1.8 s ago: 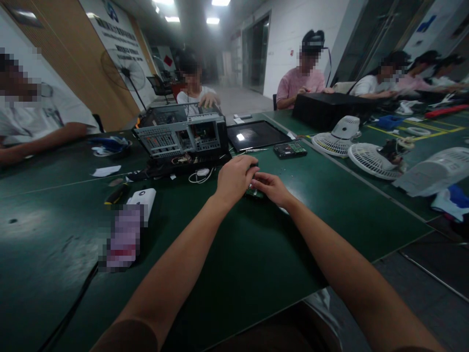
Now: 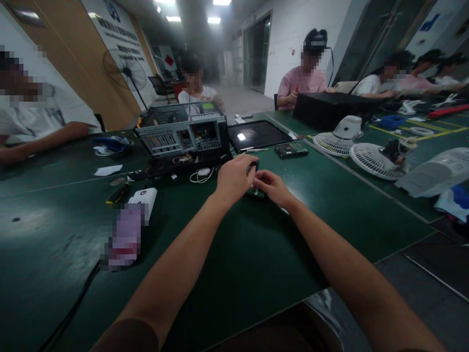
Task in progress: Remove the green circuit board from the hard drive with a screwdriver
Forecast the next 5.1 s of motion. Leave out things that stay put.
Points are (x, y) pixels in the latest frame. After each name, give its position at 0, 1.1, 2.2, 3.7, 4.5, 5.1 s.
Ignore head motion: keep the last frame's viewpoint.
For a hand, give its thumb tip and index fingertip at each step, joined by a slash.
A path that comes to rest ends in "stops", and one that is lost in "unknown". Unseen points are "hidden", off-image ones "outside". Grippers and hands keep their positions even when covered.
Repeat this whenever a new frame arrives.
right hand: (253, 181)/(252, 177) (253, 180)/(252, 176) (254, 180)/(254, 178) (252, 184)/(250, 180) (263, 172)/(260, 172) (309, 173)/(306, 170)

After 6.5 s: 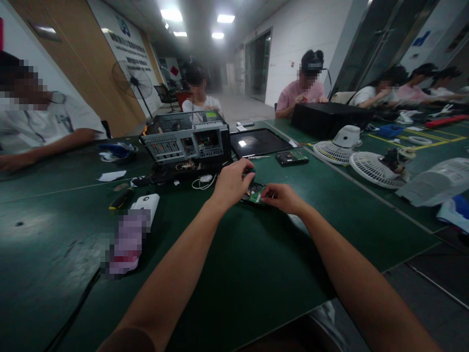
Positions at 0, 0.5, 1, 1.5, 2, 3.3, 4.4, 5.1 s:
left hand: (252, 174)/(255, 168) (253, 174)/(255, 168) (253, 174)/(255, 168) (253, 174)/(256, 168) (253, 174)/(256, 168) (253, 174)/(255, 168) (253, 174)/(255, 168) (247, 175)/(246, 172)
right hand: (263, 200)/(262, 198) (261, 203)/(261, 201) (265, 196)/(265, 195) (263, 201)/(262, 199) (262, 202)/(261, 201) (268, 191)/(264, 188) (260, 193)/(262, 184) (260, 196)/(269, 190)

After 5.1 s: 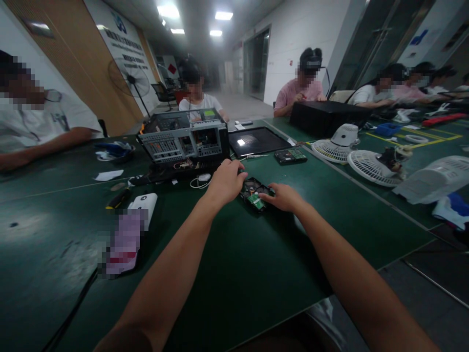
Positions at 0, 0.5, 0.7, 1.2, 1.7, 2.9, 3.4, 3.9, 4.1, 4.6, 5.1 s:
black and green screwdriver: (241, 171) (242, 173) (240, 169) (245, 171) (246, 174) stops
left hand: (245, 173)/(245, 171) (246, 176)/(247, 172) (245, 171)/(246, 168) (250, 171)/(251, 167) (250, 172)/(252, 168) (248, 173)/(255, 167) (251, 173)/(250, 166) (248, 171)/(252, 168) stops

